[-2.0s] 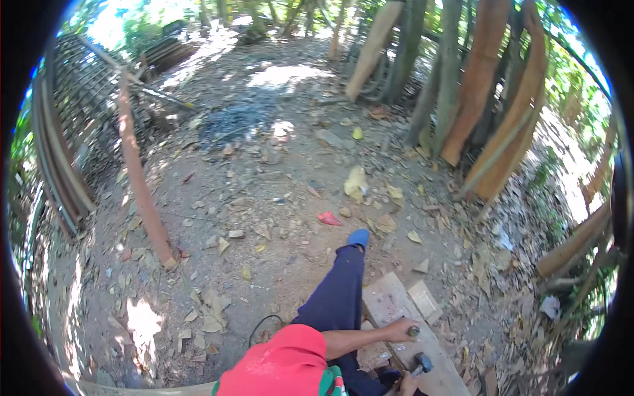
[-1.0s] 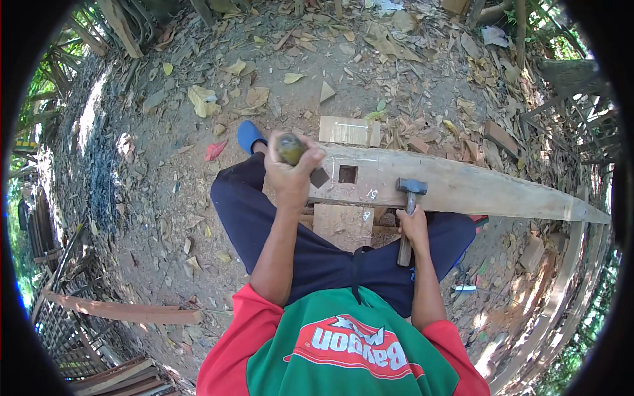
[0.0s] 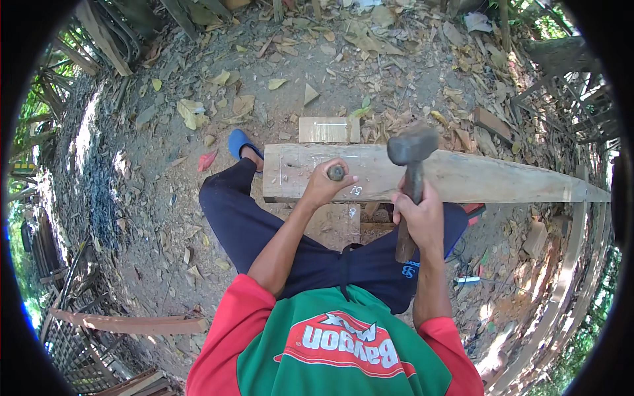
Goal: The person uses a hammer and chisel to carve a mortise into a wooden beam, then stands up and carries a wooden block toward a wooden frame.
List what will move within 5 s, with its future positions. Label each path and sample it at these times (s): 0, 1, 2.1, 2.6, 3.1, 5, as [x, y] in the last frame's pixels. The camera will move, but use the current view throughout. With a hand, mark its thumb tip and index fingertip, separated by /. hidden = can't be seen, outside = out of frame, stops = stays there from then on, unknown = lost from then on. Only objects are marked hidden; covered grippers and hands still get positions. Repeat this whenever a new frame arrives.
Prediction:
short sledge hammer with wooden handle: [413, 178] hidden [389, 216] [467, 180] hidden [429, 213]
wide chisel with olive handle: [336, 173] [343, 168] [323, 154] [326, 169] [338, 169] [337, 152]
left hand: [355, 180]/[344, 178] [359, 176]/[349, 167] [344, 160]/[336, 160] [346, 176]/[336, 177] [354, 178]/[345, 175] [357, 164]/[345, 162]

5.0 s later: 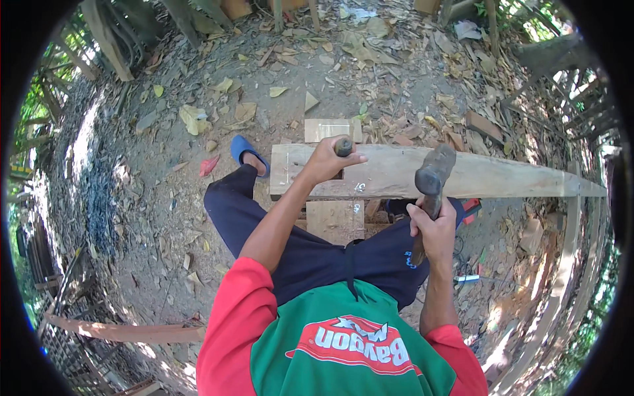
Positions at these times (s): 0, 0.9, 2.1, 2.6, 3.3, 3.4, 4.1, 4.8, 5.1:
short sledge hammer with wooden handle: [432, 196] [360, 155] [349, 161] [348, 171] [430, 154] [335, 166] hidden [379, 207] [379, 210]
wide chisel with olive handle: [343, 148] hidden hidden hidden [336, 161] [337, 161] [342, 159] [326, 167] [293, 125]
left hand: [362, 159]/[350, 157] [364, 161]/[360, 150] [351, 165]/[349, 155] [338, 161]/[337, 156] [354, 169]/[344, 165] [345, 152]/[343, 133] [356, 170]/[346, 169] [348, 170]/[336, 169] [312, 137]/[299, 135]
right hand: [410, 206]/[416, 204] [368, 180]/[377, 173] [359, 186]/[365, 176] [350, 183]/[357, 166] [396, 163]/[405, 152] [350, 184]/[353, 173] [567, 101]/[554, 90] [374, 221]/[383, 216] [374, 223]/[383, 218]

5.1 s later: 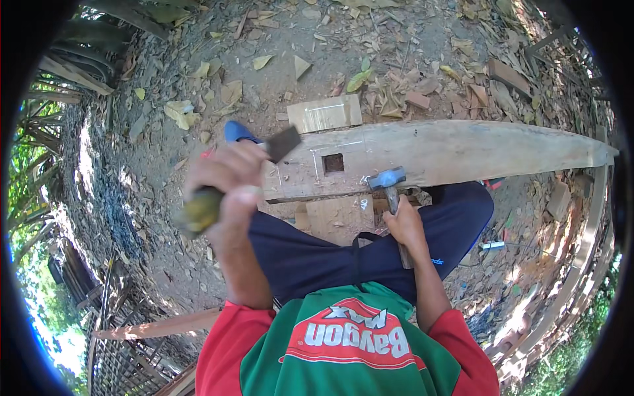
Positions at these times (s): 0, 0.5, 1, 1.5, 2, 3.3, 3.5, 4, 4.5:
short sledge hammer with wooden handle: [392, 197] [394, 188] [405, 226] [422, 222] [567, 349] [343, 177] [482, 213] [355, 184] hidden
wide chisel with olive handle: [238, 180] [313, 151] [315, 151] [316, 151] [331, 153] stops
left hand: [267, 193]/[251, 190] [342, 155]/[329, 155] [345, 170]/[342, 161] [342, 157]/[329, 155] [354, 162]/[337, 160] [343, 151]/[338, 135] [353, 157]/[338, 152] [348, 162]/[344, 153] [354, 162]/[340, 157]
right hand: [386, 214]/[397, 205] [386, 205]/[391, 201] [372, 258]/[389, 224] [390, 272]/[414, 226] [504, 334]/[506, 328] [367, 193]/[376, 167] [446, 256]/[462, 222] [361, 198]/[368, 185] unknown

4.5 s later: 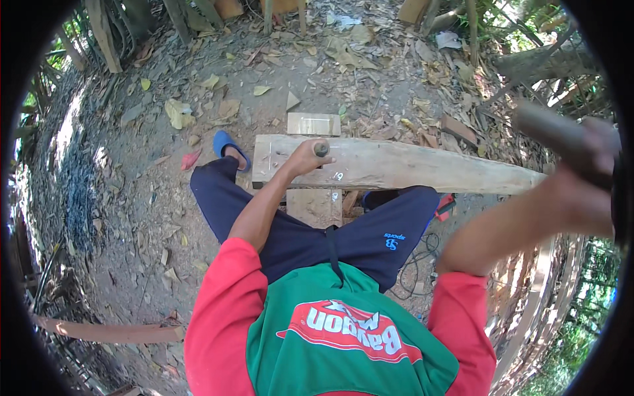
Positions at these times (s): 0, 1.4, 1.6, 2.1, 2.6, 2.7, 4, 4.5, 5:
short sledge hammer with wooden handle: hidden [359, 196] [362, 193] [379, 164] [343, 141] [349, 134] hidden hidden hidden
wide chisel with olive handle: [321, 149] [307, 106] [323, 122] [316, 135] [320, 143] [321, 144] [326, 141] [325, 144] [330, 141]
left hand: [334, 161]/[324, 156] [323, 95]/[316, 98] [342, 127]/[331, 125] [331, 144]/[325, 137] [332, 146]/[327, 136] [334, 152]/[326, 144] [336, 152]/[327, 145] [337, 152]/[329, 144] [342, 151]/[333, 142]

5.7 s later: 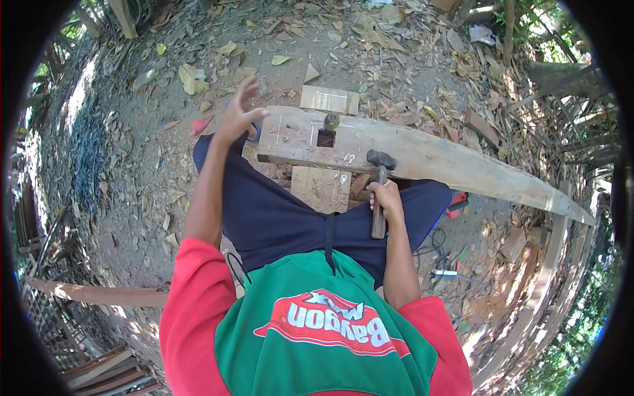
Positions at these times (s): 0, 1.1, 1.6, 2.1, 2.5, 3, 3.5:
short sledge hammer with wooden handle: [381, 178] [391, 143] [380, 125] [385, 140] [387, 149] [380, 172] [384, 173]
left hand: [276, 115]/[266, 80] [338, 137]/[336, 122] [347, 134]/[343, 119] [351, 135]/[344, 127] [336, 132]/[335, 109] [332, 139]/[328, 114] [350, 142]/[346, 131]
right hand: [370, 186]/[373, 190] [375, 156]/[382, 157] [372, 139]/[377, 139] unknown

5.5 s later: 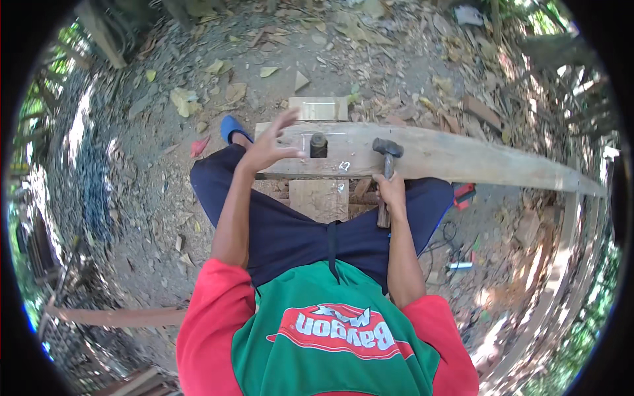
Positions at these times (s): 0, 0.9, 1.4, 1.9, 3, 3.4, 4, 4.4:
short sledge hammer with wooden handle: [387, 168] [389, 150] stops
wide chisel with olive handle: [318, 143] [240, 149] [347, 158] [323, 137] [327, 160] [343, 149] [347, 144] [378, 180]
left hand: [310, 152]/[306, 122] [245, 148]/[247, 146] [267, 150]/[254, 140] [272, 143]/[264, 140] [255, 143]/[248, 151] [261, 139]/[253, 148] [263, 143]/[251, 149] [320, 159]/[308, 149]
right hand: [375, 176]/[380, 179] [363, 178]/[373, 176] [338, 163]/[344, 156] [310, 139]/[318, 138] [320, 158]/[325, 148] [330, 153]/[331, 147] [343, 150]/[343, 144] [383, 180]/[383, 174]

